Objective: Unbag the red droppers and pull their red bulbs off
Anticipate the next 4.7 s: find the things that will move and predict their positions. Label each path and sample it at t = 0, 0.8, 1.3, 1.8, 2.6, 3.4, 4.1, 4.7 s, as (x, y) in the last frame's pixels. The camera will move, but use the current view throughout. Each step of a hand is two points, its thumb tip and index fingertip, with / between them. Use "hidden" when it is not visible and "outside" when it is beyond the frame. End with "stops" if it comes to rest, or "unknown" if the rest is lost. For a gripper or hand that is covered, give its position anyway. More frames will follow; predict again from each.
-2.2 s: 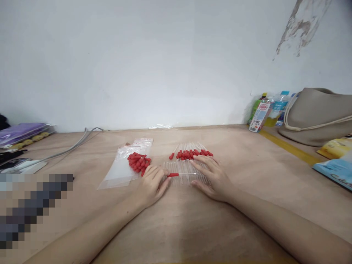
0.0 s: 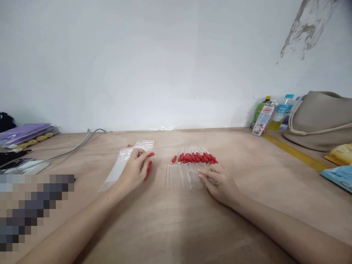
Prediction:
red dropper bulb: (174, 159) (174, 159) (174, 159) (171, 153) (175, 185) (180, 193) (179, 197) hidden
clear dropper tube: (179, 151) (179, 151) (179, 151) (178, 147) (188, 185) (187, 193) (188, 198) (191, 170)
left hand: (150, 159)/(154, 156) (145, 150)/(141, 157) (172, 157)/(166, 158) (171, 154)/(168, 157) (172, 186)/(172, 185) (180, 192)/(181, 191) (179, 197)/(181, 196) unknown
right hand: (203, 175)/(197, 173) (181, 176)/(184, 174) (196, 174)/(197, 172) (181, 193)/(184, 172) (191, 187)/(188, 180) (189, 193)/(186, 193) (198, 194)/(189, 195) (195, 172)/(188, 168)

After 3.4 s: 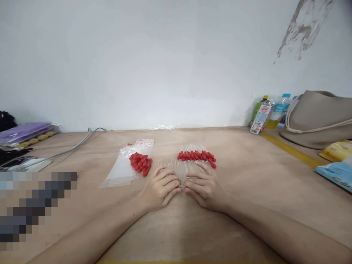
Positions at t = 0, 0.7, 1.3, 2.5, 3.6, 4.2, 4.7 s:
clear dropper tube: (185, 187) (186, 191) (189, 166) hidden hidden hidden hidden
red dropper bulb: hidden hidden hidden hidden (180, 152) (177, 180) (180, 182)
clear dropper tube: hidden hidden hidden hidden (188, 145) (189, 180) (186, 183)
right hand: (187, 188)/(184, 188) (196, 190)/(188, 190) (194, 169)/(187, 165) (175, 182)/(181, 172) (200, 171)/(199, 159) (192, 182)/(188, 178) (187, 186)/(184, 183)

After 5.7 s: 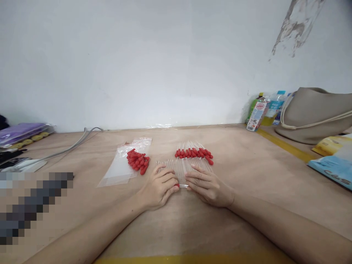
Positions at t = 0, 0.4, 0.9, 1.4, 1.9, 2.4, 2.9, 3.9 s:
red dropper bulb: (177, 186) (177, 187) (161, 164) (133, 145) hidden hidden hidden hidden
clear dropper tube: (185, 186) (185, 187) (194, 168) (181, 165) hidden hidden hidden hidden
red dropper bulb: hidden hidden hidden hidden hidden hidden (178, 152) (175, 175)
clear dropper tube: hidden hidden hidden hidden hidden hidden (182, 145) (187, 175)
left hand: (177, 186)/(178, 187) (176, 187)/(177, 188) (159, 166)/(163, 165) (134, 146)/(131, 142) (131, 146)/(132, 149) (157, 151)/(156, 152) (180, 154)/(177, 153) (170, 179)/(174, 172)
right hand: (190, 189)/(186, 186) (195, 189)/(188, 187) (197, 170)/(192, 165) (183, 165)/(183, 169) (170, 180)/(180, 173) (179, 183)/(181, 173) (194, 175)/(193, 174) (191, 176)/(186, 174)

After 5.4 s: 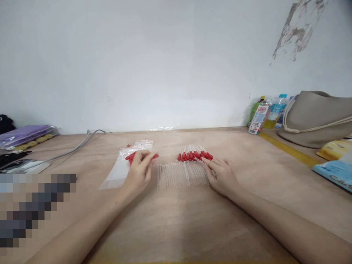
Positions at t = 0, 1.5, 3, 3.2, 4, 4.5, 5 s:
red dropper bulb: (179, 157) (179, 157) (173, 183) (178, 184) (175, 190) (150, 160) hidden
clear dropper tube: (182, 149) (182, 149) (184, 184) (184, 185) (183, 190) (191, 167) (180, 171)
left hand: (153, 161)/(158, 154) (167, 155)/(165, 156) (178, 187)/(179, 178) (178, 186)/(181, 183) (176, 192)/(177, 191) (149, 163)/(154, 158) (158, 171)/(157, 170)
right hand: (207, 165)/(202, 160) (202, 168)/(201, 168) (188, 185)/(183, 181) (186, 187)/(181, 179) (193, 192)/(184, 189) (197, 173)/(189, 167) (182, 170)/(183, 173)

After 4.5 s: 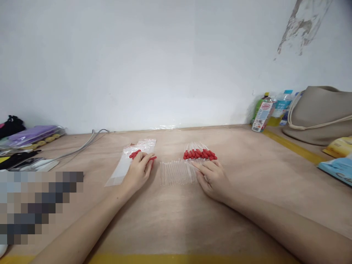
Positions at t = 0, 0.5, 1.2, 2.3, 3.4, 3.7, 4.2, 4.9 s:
clear dropper tube: (193, 165) (183, 169) hidden hidden hidden hidden hidden hidden
red dropper bulb: hidden hidden hidden (178, 150) (180, 183) (180, 186) (179, 188) (138, 147)
clear dropper tube: hidden hidden hidden (184, 142) (186, 183) (186, 187) (186, 188) (196, 169)
left hand: (152, 161)/(156, 156) (161, 169)/(160, 167) (167, 183)/(168, 168) (177, 151)/(175, 154) (180, 186)/(184, 183) (180, 187)/(183, 185) (180, 188)/(181, 189) (139, 149)/(142, 145)
right hand: (199, 171)/(191, 164) (184, 168)/(185, 171) (176, 181)/(181, 167) (196, 175)/(195, 161) (188, 186)/(182, 181) (189, 188)/(183, 188) (194, 191)/(185, 187) (200, 175)/(193, 167)

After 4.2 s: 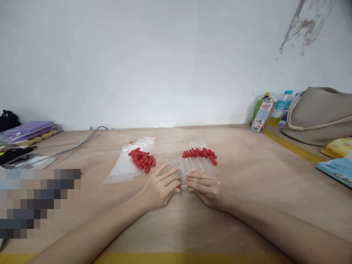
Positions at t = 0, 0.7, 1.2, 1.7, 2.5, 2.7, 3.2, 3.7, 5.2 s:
red dropper bulb: (179, 187) (137, 145) (132, 148) hidden hidden hidden hidden hidden hidden
clear dropper tube: (185, 187) (196, 168) (181, 163) hidden hidden hidden hidden hidden hidden
red dropper bulb: hidden hidden hidden hidden (180, 149) (174, 158) (177, 179) (182, 183) (141, 145)
clear dropper tube: hidden hidden hidden hidden (181, 142) (183, 151) (189, 179) (188, 183) (200, 160)
left hand: (179, 187)/(181, 187) (138, 148)/(141, 143) (140, 146)/(137, 147) (158, 149)/(157, 150) (181, 150)/(177, 155) (172, 162)/(172, 162) (176, 183)/(178, 178) (183, 186)/(185, 183) (143, 149)/(146, 145)
right hand: (193, 190)/(185, 186) (200, 173)/(192, 166) (184, 163)/(182, 166) (177, 168)/(182, 163) (202, 171)/(199, 169) (202, 171)/(200, 155) (193, 180)/(189, 178) (191, 187)/(184, 182) (203, 163)/(198, 160)

